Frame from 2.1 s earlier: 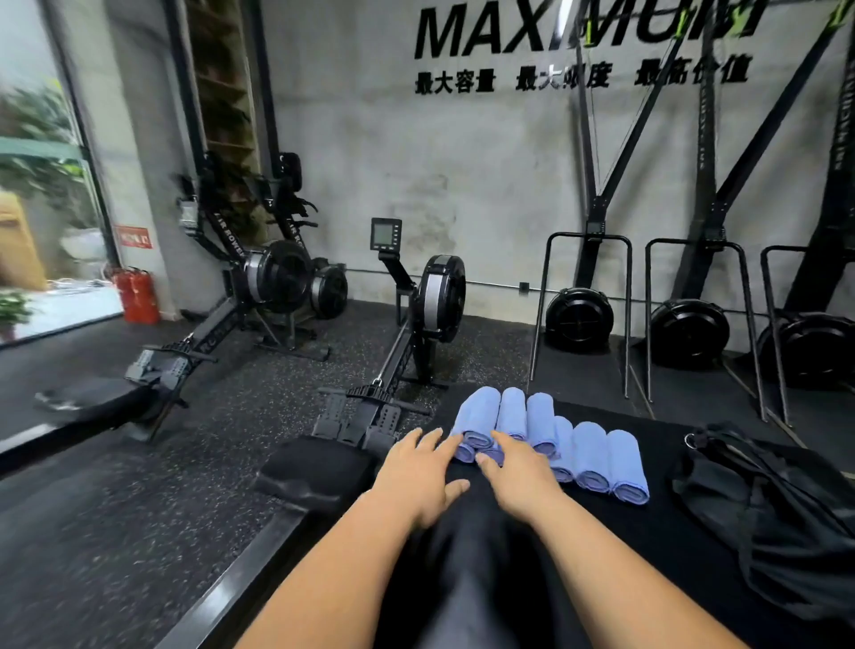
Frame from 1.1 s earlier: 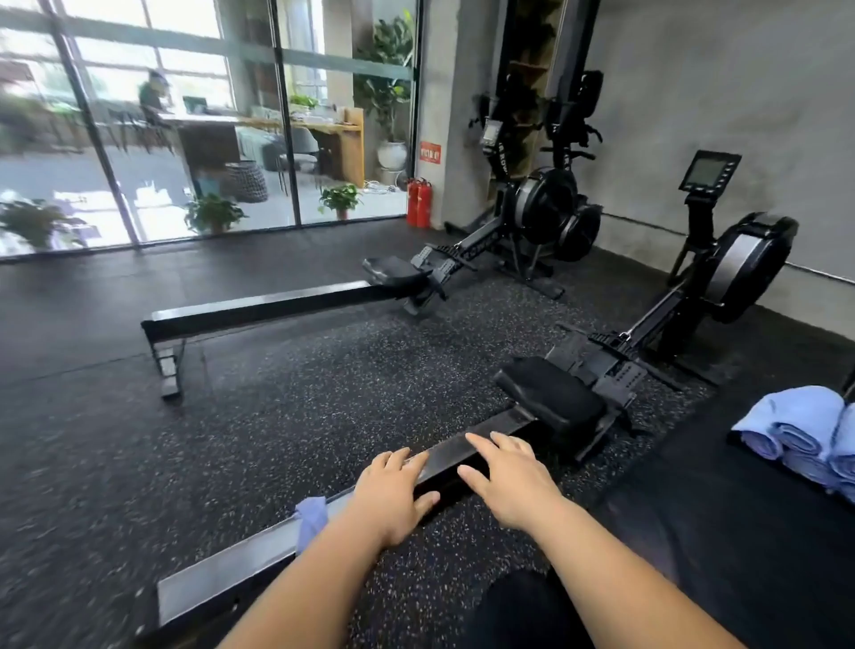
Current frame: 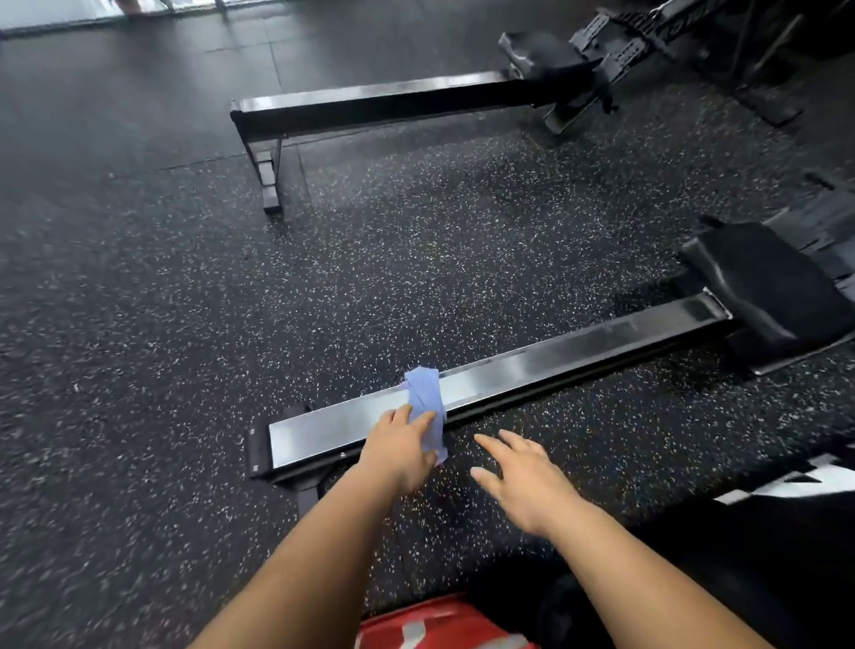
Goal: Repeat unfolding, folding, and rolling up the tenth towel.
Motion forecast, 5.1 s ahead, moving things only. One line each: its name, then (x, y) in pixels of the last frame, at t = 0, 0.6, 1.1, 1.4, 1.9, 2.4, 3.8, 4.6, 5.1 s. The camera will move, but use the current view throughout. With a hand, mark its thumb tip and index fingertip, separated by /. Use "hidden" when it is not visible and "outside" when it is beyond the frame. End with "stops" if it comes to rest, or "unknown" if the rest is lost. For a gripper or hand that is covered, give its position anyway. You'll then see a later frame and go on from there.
blue Yoga Fitness towel: (426, 407) (441, 403) (525, 400) (589, 413) (818, 510) outside outside outside outside
left hand: (435, 449)/(430, 408) (441, 417)/(441, 394) (493, 385)/(526, 364) (574, 382)/(577, 357) (829, 379)/(845, 388) outside outside outside outside
right hand: (474, 466)/(480, 429) (476, 434)/(477, 404) (530, 381)/(527, 350) (606, 360)/(601, 354) outside unknown

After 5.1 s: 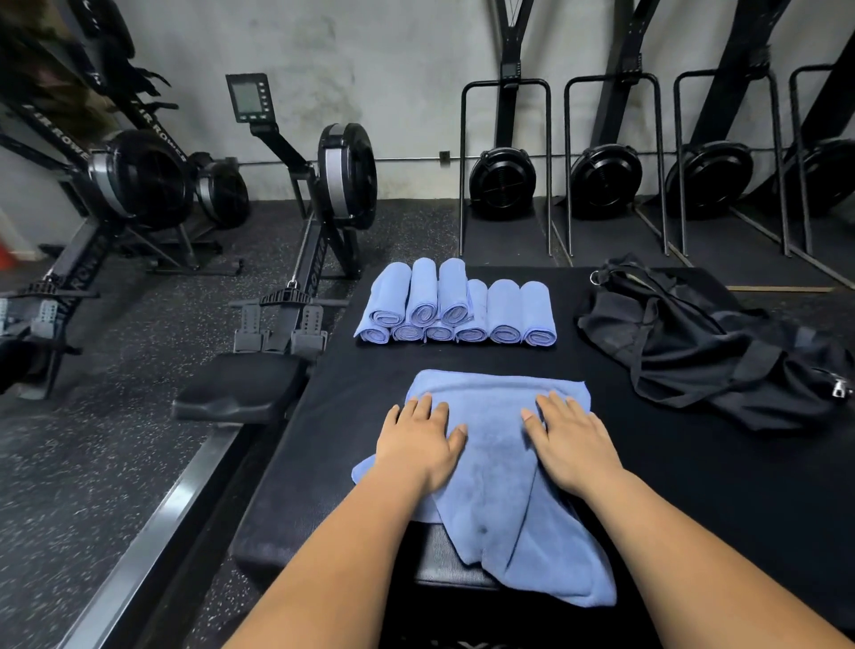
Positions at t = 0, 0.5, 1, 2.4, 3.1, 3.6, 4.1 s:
blue Yoga Fitness towel: (492, 475) (489, 449) (494, 447) (491, 447) (495, 462) stops
left hand: (460, 423)/(442, 405) (462, 405)/(440, 374) (460, 409)/(451, 390) (460, 470)/(460, 451) (433, 450)/(439, 428) (461, 485)/(450, 485) (443, 511)/(457, 481)
right hand: (529, 413)/(540, 397) (523, 396)/(535, 368) (525, 402)/(536, 383) (531, 489)/(536, 467) (564, 461)/(550, 447) (548, 455)/(557, 461) (527, 515)/(527, 493)

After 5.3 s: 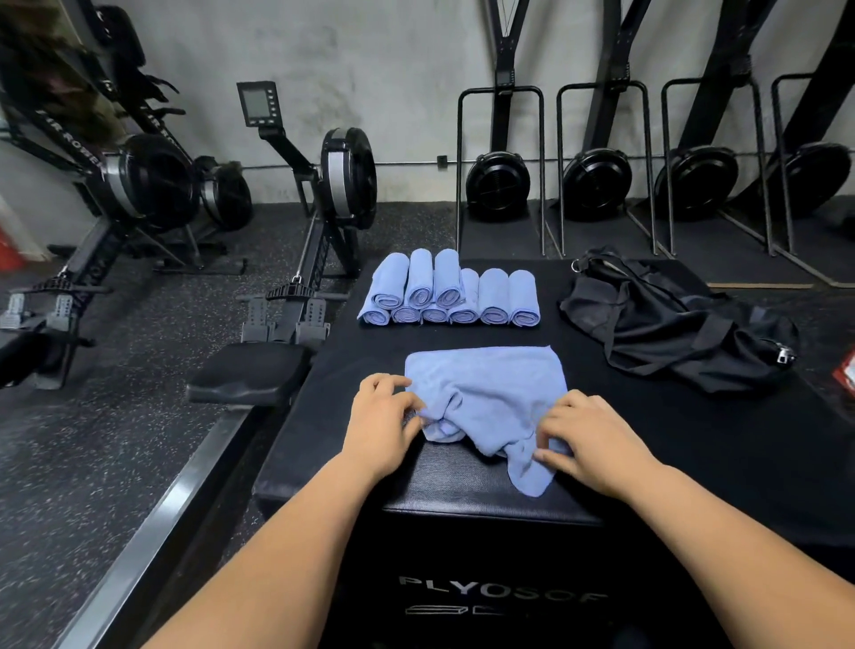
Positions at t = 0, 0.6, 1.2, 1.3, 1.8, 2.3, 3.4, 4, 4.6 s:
blue Yoga Fitness towel: (489, 404) (485, 400) (493, 403) (495, 402) (498, 399) (498, 404) (496, 407) (499, 401) (508, 350)
left hand: (424, 420)/(419, 414) (411, 390)/(399, 384) (409, 390)/(416, 382) (410, 384)/(415, 384) (407, 361)/(407, 365) (412, 352)/(413, 357) (414, 354)/(412, 346) (416, 349)/(411, 351) (411, 301)/(406, 296)
right hand: (534, 457)/(546, 446) (530, 437)/(539, 435) (569, 408)/(561, 393) (567, 387)/(565, 386) (560, 371)/(559, 368) (550, 345)/(551, 348) (547, 351)/(545, 348) (551, 353)/(552, 344) (594, 287)/(596, 287)

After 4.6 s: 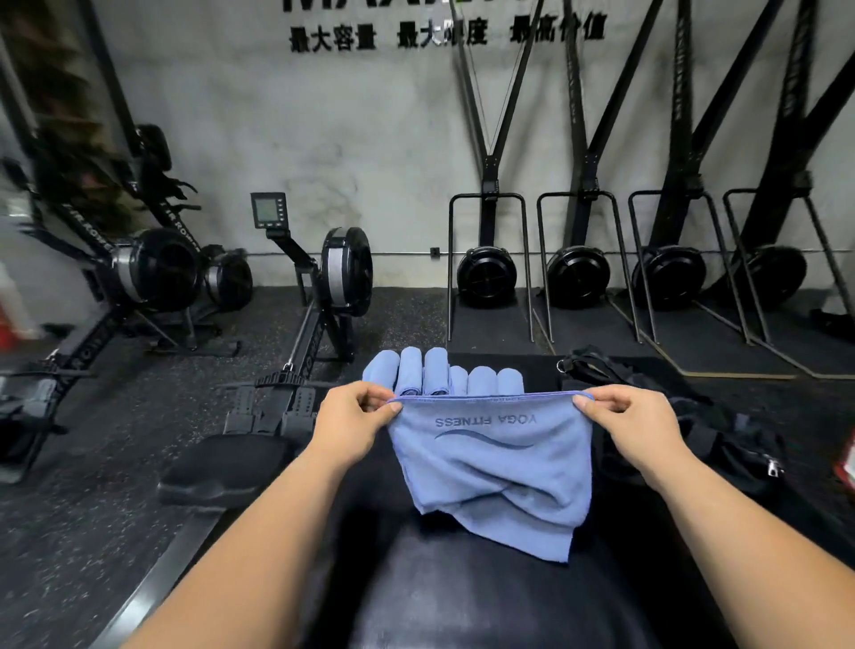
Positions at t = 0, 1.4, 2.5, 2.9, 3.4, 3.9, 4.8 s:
blue Yoga Fitness towel: (494, 466) (477, 412) (475, 575) (481, 550) (471, 543) (476, 539) (478, 544)
left hand: (397, 410)/(392, 405) (343, 303)/(336, 305) (367, 437)/(361, 445) (388, 424)/(392, 427) (440, 509)/(427, 475) (393, 552)/(385, 549) (349, 579)/(360, 569)
right hand: (577, 401)/(579, 400) (604, 289)/(607, 299) (569, 444)/(574, 452) (554, 429)/(550, 434) (489, 511)/(505, 477) (457, 568)/(466, 521) (459, 571)/(467, 526)

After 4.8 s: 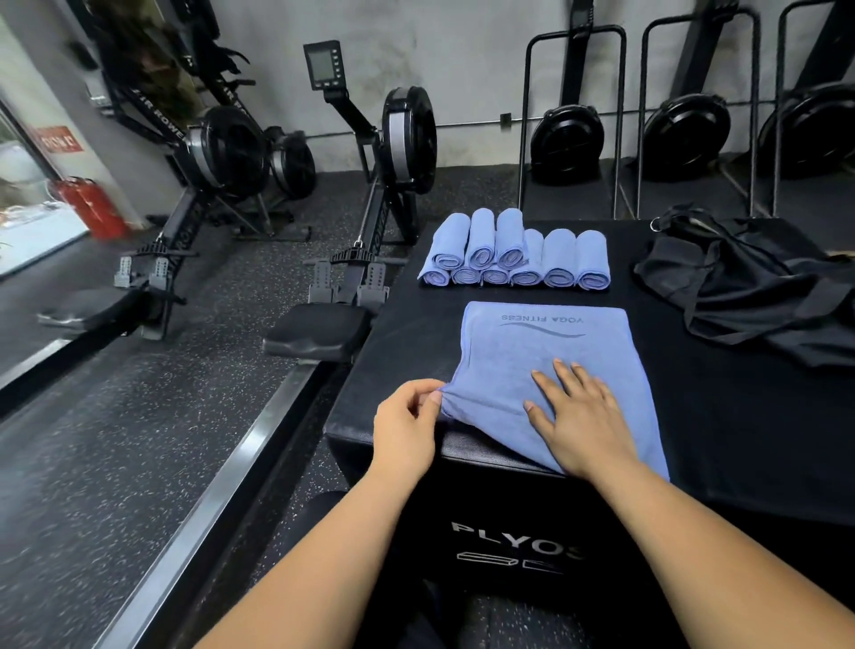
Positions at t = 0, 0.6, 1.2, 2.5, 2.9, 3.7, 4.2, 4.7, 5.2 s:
left hand: (432, 396)/(442, 389) (473, 423)/(471, 384) (507, 379)/(476, 350) (509, 400)/(490, 360) (496, 443)/(498, 389) (487, 437)/(492, 416) (467, 442)/(468, 431) (457, 399)/(442, 408) (445, 419)/(441, 429)
right hand: (531, 400)/(540, 368) (526, 404)/(538, 366) (563, 379)/(584, 353) (577, 391)/(588, 360) (607, 453)/(603, 405) (625, 459)/(628, 447) (639, 431)/(645, 426) (654, 417)/(666, 418) (671, 442)/(676, 443)

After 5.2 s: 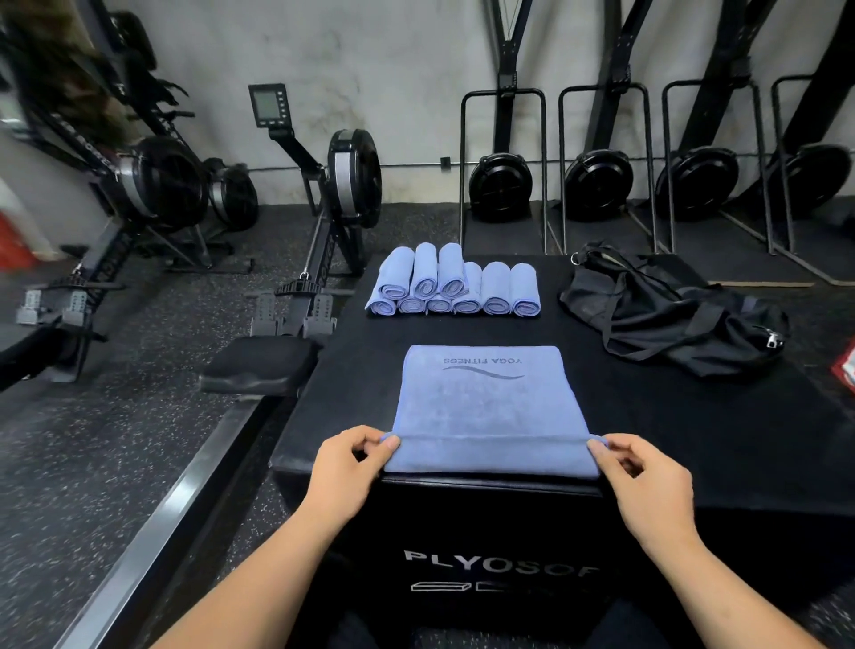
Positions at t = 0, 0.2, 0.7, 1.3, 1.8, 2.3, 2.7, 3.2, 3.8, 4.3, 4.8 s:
blue Yoga Fitness towel: (488, 412) (491, 414) (493, 398) (492, 389) (492, 385) (492, 385) (488, 382) (487, 384) (491, 407) (519, 389) (515, 396)
left hand: (394, 441)/(390, 452) (390, 423)/(389, 428) (398, 365)/(398, 369) (418, 351)/(416, 339) (415, 361)/(420, 349) (418, 368)/(420, 354) (471, 370)/(463, 348) (481, 383)/(455, 349) (474, 418)/(456, 396) (466, 405)/(457, 387) (464, 399)/(457, 373)
right hand: (594, 447)/(598, 448) (597, 438)/(601, 436) (584, 373)/(587, 371) (566, 356)/(565, 347) (568, 358)/(560, 352) (569, 353)/(558, 348) (488, 369)/(498, 355) (491, 376)/(505, 348) (491, 400)/(499, 375) (494, 383)/(510, 365) (488, 383)/(500, 362)

